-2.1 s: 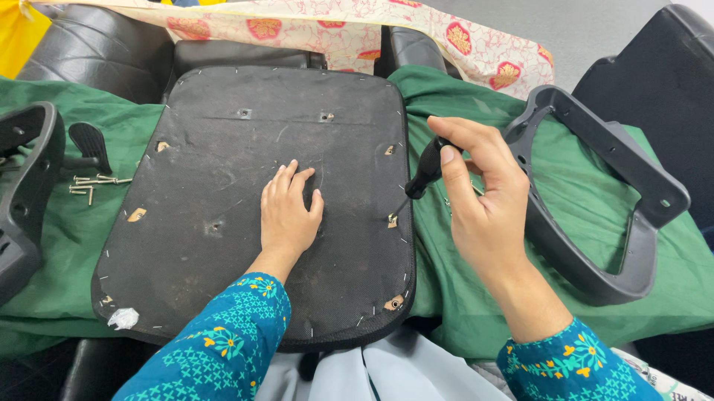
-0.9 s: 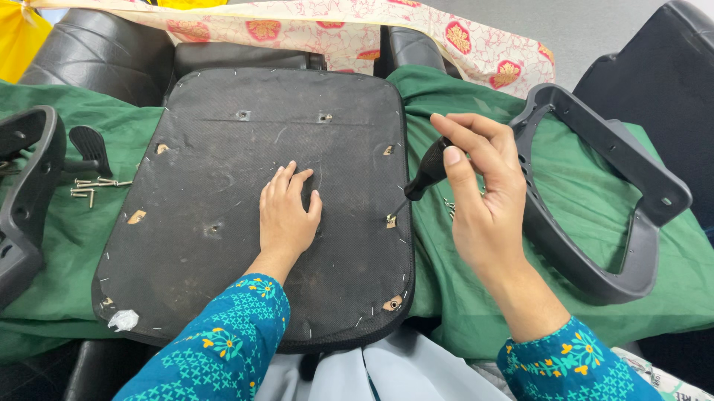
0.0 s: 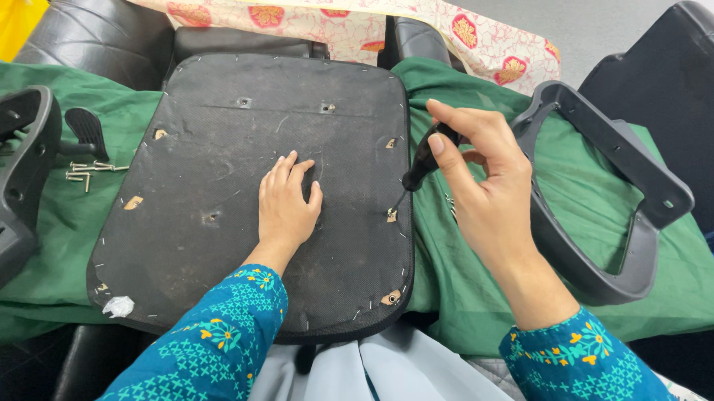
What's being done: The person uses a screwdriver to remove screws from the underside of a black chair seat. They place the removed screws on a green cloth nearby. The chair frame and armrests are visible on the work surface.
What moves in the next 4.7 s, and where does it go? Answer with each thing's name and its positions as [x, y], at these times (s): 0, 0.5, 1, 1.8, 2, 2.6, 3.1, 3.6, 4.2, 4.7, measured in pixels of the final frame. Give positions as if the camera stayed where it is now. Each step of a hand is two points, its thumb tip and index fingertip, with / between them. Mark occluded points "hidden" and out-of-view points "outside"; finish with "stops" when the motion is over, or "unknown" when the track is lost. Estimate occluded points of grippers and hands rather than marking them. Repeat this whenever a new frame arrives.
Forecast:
left hand: [316, 184]/[308, 161] [307, 180]/[282, 151] [304, 180]/[281, 154] [303, 179]/[284, 160] stops
right hand: [435, 142]/[433, 108] [443, 135]/[434, 104] [447, 135]/[432, 106] [441, 132]/[431, 107] [438, 133]/[432, 110] [436, 135]/[430, 112] [436, 135]/[424, 108] stops

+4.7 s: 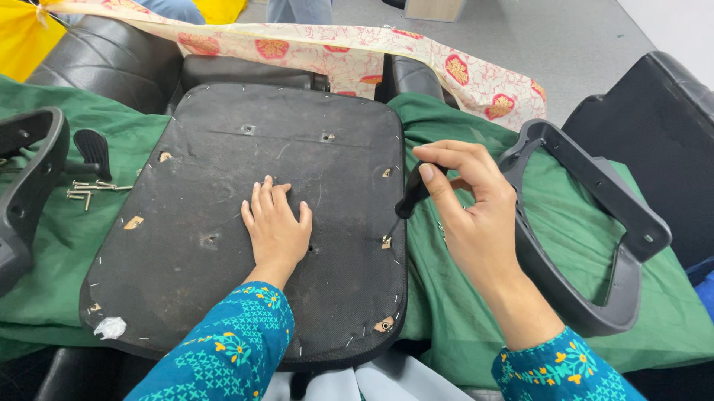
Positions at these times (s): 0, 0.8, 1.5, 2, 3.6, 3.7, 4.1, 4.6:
right hand: [428, 169]/[423, 149] [437, 171]/[426, 143] [424, 175]/[425, 150] [432, 176]/[431, 164] [442, 172]/[426, 148] [440, 172]/[426, 147] [423, 175]/[422, 161] [441, 174]/[423, 152]

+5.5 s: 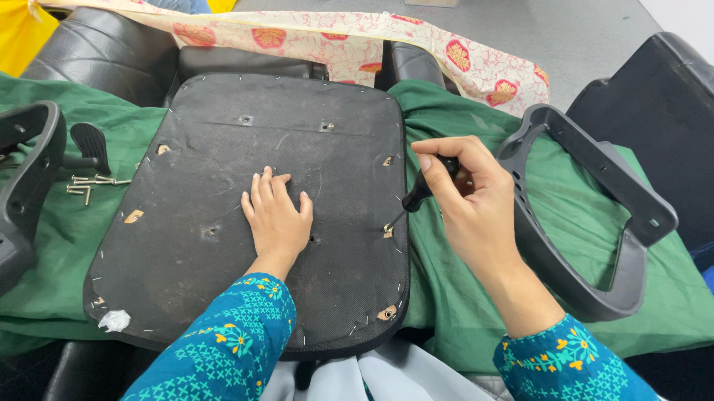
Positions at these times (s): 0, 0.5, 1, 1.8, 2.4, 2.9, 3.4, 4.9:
right hand: [424, 159]/[419, 148] [429, 160]/[422, 136] [421, 161]/[419, 148] [424, 161]/[408, 142] [426, 154]/[411, 136] [407, 163]/[416, 158] [421, 160]/[406, 152] [419, 163]/[425, 159]

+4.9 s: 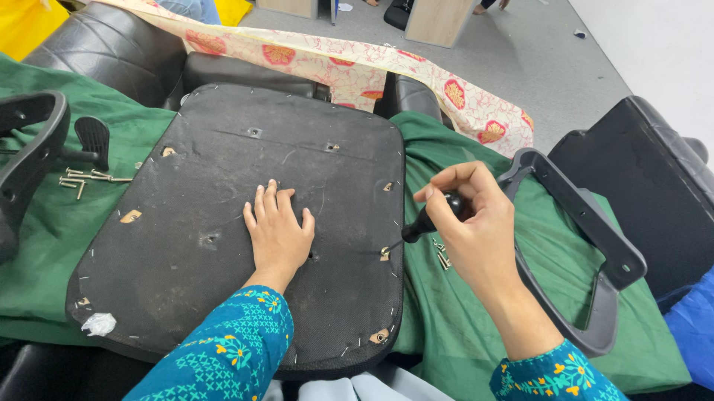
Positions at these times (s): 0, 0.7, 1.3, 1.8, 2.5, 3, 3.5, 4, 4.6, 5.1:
right hand: [429, 189]/[435, 186] [437, 188]/[442, 179] [432, 191]/[434, 178] [437, 185]/[425, 181] [421, 190]/[431, 187] [438, 189]/[424, 170] [426, 191]/[434, 189] [444, 185]/[429, 173] [436, 181]/[444, 187] [435, 185]/[429, 173]

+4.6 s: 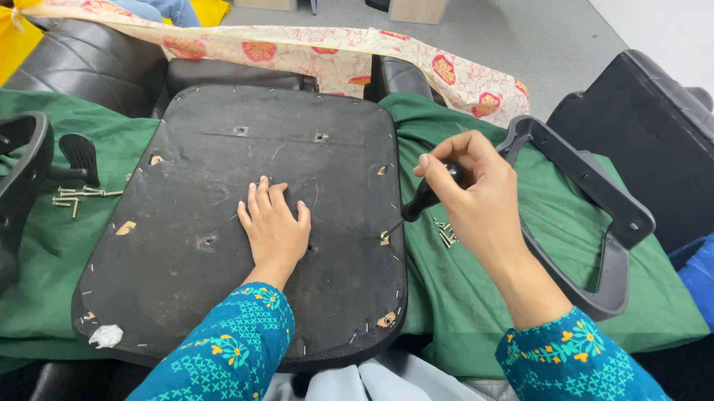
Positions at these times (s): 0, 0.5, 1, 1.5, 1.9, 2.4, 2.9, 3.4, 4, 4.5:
left hand: [300, 204]/[281, 185] [304, 204]/[281, 185] [302, 206]/[281, 186] [302, 206]/[282, 187] [300, 205]/[281, 187] [301, 203]/[281, 184] [300, 203]/[281, 184] [344, 224]/[330, 191] [387, 241]/[374, 236] [385, 242]/[381, 232]
right hand: [426, 161]/[435, 167] [425, 165]/[419, 154] [426, 163]/[421, 170] [423, 178]/[433, 170] [440, 170]/[426, 167] [432, 172]/[443, 171] [441, 171]/[423, 154] [422, 176]/[450, 182] [428, 166]/[422, 163] [419, 171]/[444, 172]

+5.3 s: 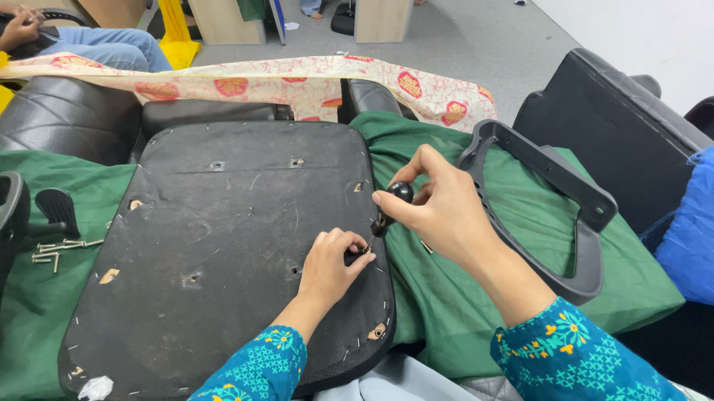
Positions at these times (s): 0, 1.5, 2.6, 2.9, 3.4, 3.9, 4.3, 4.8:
black-handled screwdriver: [386, 215] [386, 211] [380, 214] [381, 221] [375, 218] [370, 221] [374, 223] [380, 219]
left hand: [368, 256]/[362, 249] [291, 231]/[266, 209] [273, 236]/[238, 218] stops
right hand: [380, 199]/[407, 187] [396, 191]/[380, 179] [384, 190]/[374, 175] [377, 194]/[381, 189] [385, 192]/[362, 179] [366, 203]/[370, 187] [370, 202]/[382, 191] [381, 194]/[381, 177]

